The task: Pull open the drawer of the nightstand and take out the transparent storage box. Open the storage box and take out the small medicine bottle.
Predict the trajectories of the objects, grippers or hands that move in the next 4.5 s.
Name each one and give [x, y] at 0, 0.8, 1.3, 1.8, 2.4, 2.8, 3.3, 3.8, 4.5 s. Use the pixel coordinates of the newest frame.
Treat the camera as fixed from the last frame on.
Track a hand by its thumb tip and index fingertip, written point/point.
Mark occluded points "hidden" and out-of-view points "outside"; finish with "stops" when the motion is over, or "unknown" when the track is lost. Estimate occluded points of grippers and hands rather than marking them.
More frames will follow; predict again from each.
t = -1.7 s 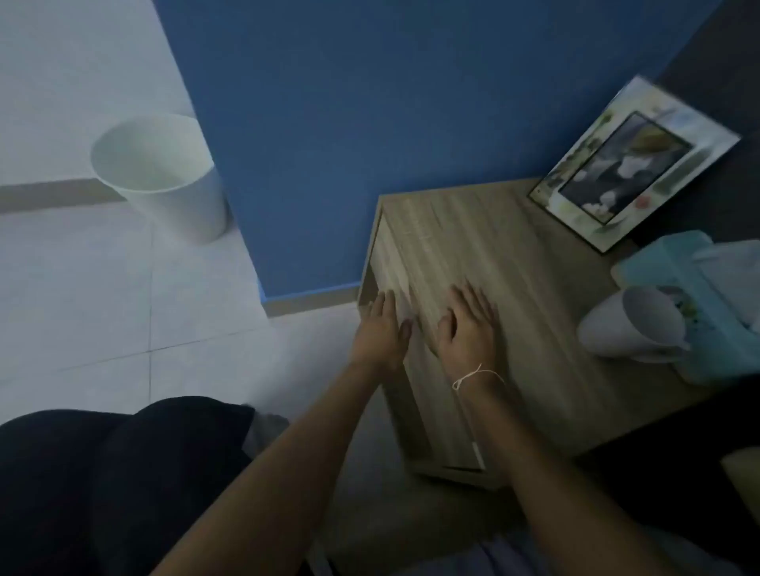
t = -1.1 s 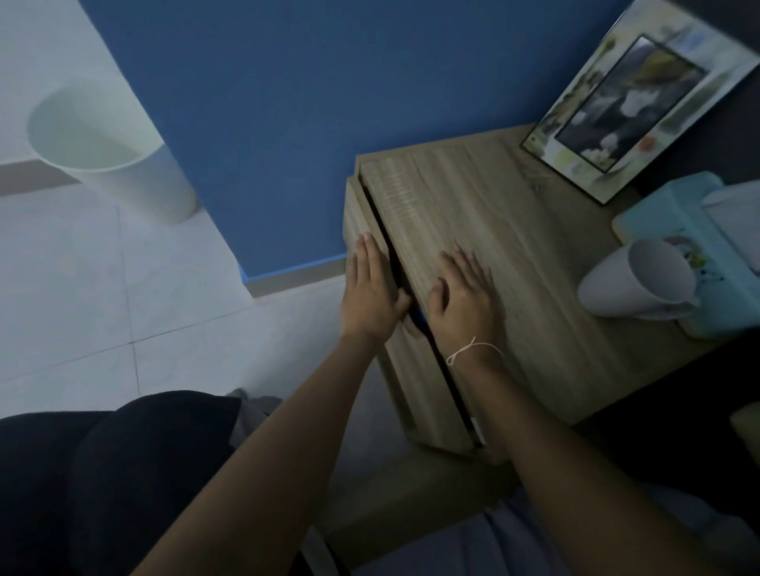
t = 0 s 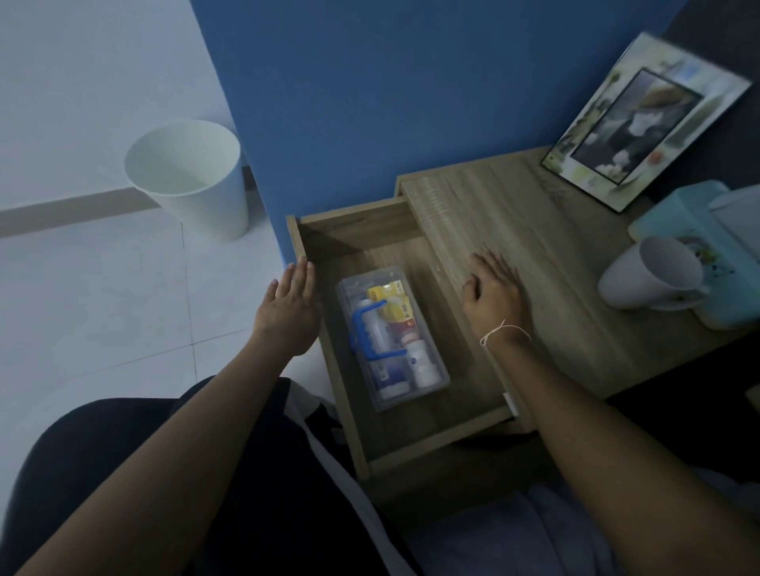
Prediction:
transparent storage box with blue handle: [392, 336] [384, 315] [381, 301] [421, 220] [518, 234] [523, 203] [532, 169] stops
left hand: [316, 302]/[309, 262] [394, 286]/[373, 262] [395, 263]/[375, 268] [410, 165]/[384, 161] [461, 210]/[434, 181] [476, 220]/[473, 184] [492, 178]/[492, 145] [497, 178]/[494, 139] [490, 194]/[473, 200]
right hand: [474, 282]/[473, 260] [360, 387]/[406, 323] [360, 381]/[405, 308] [396, 325]/[452, 220] [490, 309]/[546, 234] [505, 271]/[569, 229] [526, 225]/[578, 183] [529, 220]/[584, 175] [512, 278]/[567, 239]

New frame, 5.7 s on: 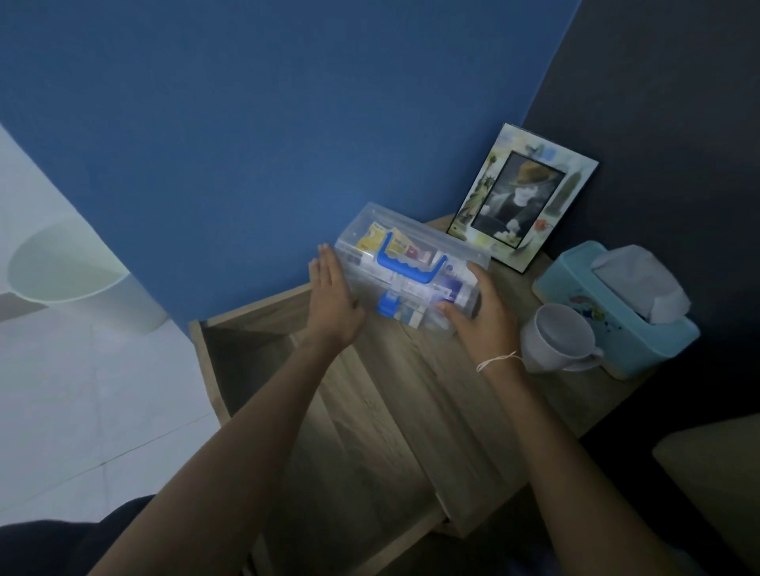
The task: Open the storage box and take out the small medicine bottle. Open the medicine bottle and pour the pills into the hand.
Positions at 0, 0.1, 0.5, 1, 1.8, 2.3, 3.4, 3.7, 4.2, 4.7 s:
transparent storage box with blue handle: [411, 266] [412, 272] [412, 270] [414, 271] [417, 277] stops
small clear medicine jar: hidden hidden hidden hidden hidden hidden [412, 252] [382, 391] [396, 465] [417, 467]
round pink jar cap: hidden hidden hidden hidden hidden hidden [418, 247] [389, 384] [400, 452] [420, 454]
left hand: [353, 305]/[325, 253] [355, 308]/[332, 251] [359, 312]/[362, 254] [357, 319]/[362, 258] [357, 302]/[339, 258] [389, 274]/[388, 254] [422, 250]/[416, 236] [400, 398]/[392, 364] [408, 480]/[419, 427] [446, 486]/[440, 424]
right hand: [439, 301]/[469, 262] [451, 283]/[480, 254] [490, 219]/[520, 195] [471, 216]/[537, 179] [463, 273]/[453, 278] [440, 376]/[460, 352] [436, 380]/[446, 365] [424, 401]/[420, 388] [410, 449]/[387, 448] [433, 457]/[398, 443]

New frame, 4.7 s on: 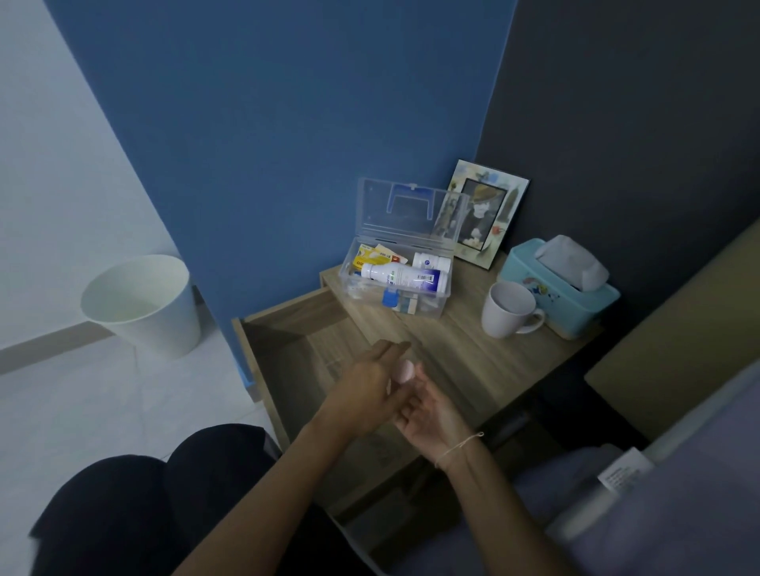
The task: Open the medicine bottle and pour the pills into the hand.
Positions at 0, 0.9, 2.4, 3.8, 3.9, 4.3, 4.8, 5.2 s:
small clear medicine jar: [400, 376] [429, 360] [450, 393] stops
round pink jar cap: [403, 371] [430, 354] [423, 374] stops
white mug: [508, 310] [508, 310] [508, 310] [508, 309] [515, 313] [503, 332] [478, 347] [468, 347]
left hand: [417, 376]/[412, 344] [446, 349]/[426, 346] [426, 383]/[424, 362] [409, 355]/[401, 329] [409, 356]/[400, 329] [409, 359]/[401, 338] [403, 361]/[395, 344] [403, 361]/[395, 342]
right hand: [410, 367]/[388, 371] [440, 354]/[419, 351] [437, 400]/[450, 381] [495, 326]/[522, 322] [497, 327]/[509, 334] [508, 331]/[498, 340] [483, 354]/[477, 364] [476, 353]/[470, 371]

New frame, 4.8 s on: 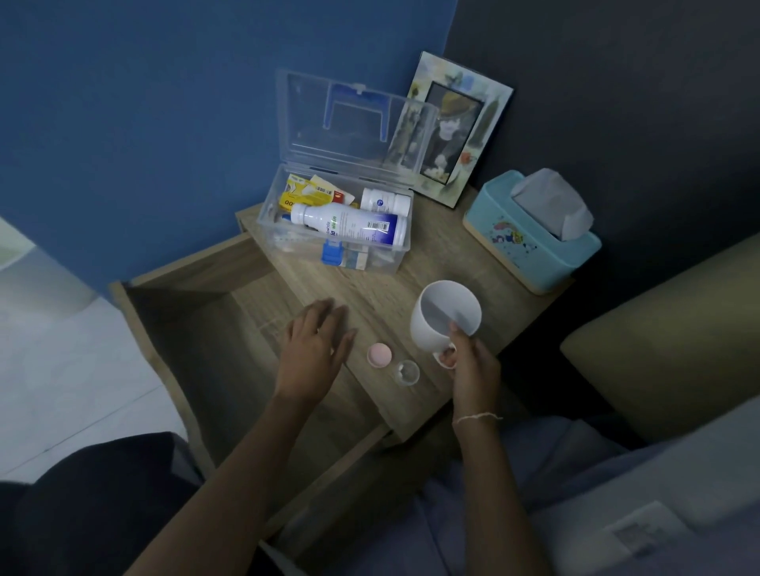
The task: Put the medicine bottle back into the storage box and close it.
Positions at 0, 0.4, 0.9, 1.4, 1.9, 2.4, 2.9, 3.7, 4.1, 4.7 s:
white mug: [445, 318] [434, 319] [422, 320] stops
left hand: [352, 335]/[342, 311] [352, 334]/[342, 309] [319, 289]/[315, 259] [277, 243]/[256, 208] [251, 198]/[263, 202] [291, 194]/[271, 183] [301, 217]/[285, 185] [322, 239]/[293, 202] [331, 254]/[293, 203] [330, 236]/[293, 201]
right hand: [451, 327]/[443, 340] [443, 328]/[434, 348] [484, 257]/[504, 254] [397, 139]/[421, 95] [406, 213]/[400, 183] [400, 251]/[390, 213] [388, 245]/[388, 218] [378, 247]/[387, 213] [369, 254]/[385, 215] [370, 242]/[388, 215]

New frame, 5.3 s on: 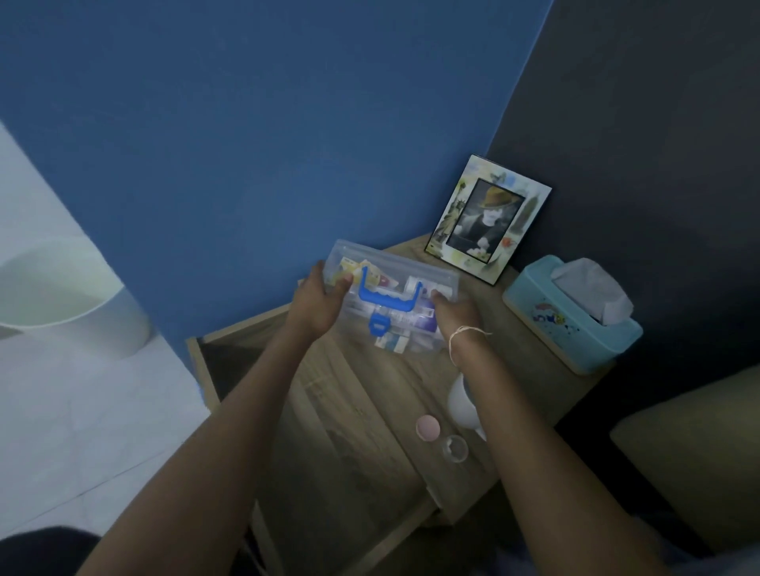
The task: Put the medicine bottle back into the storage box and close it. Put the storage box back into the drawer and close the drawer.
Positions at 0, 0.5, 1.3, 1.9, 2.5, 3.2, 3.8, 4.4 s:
wooden nightstand drawer: [321, 439] [321, 439] [321, 439] [321, 439] [321, 439] [321, 439] [352, 430] [367, 412]
transparent storage box with blue handle: [389, 299] [307, 354] [309, 414] [317, 419] [297, 423] [301, 424] [301, 424] hidden
left hand: [349, 273]/[329, 263] [246, 313]/[240, 288] [269, 371]/[271, 343] [296, 387]/[293, 349] [297, 420]/[299, 378] [249, 375]/[195, 361] [286, 376]/[269, 347] [333, 393]/[329, 342]
right hand: [433, 290]/[440, 297] [331, 385]/[363, 352] [312, 469]/[351, 435] [319, 460]/[368, 428] [306, 462]/[338, 423] [356, 336]/[360, 314] [365, 340]/[370, 312] [363, 340]/[369, 312]

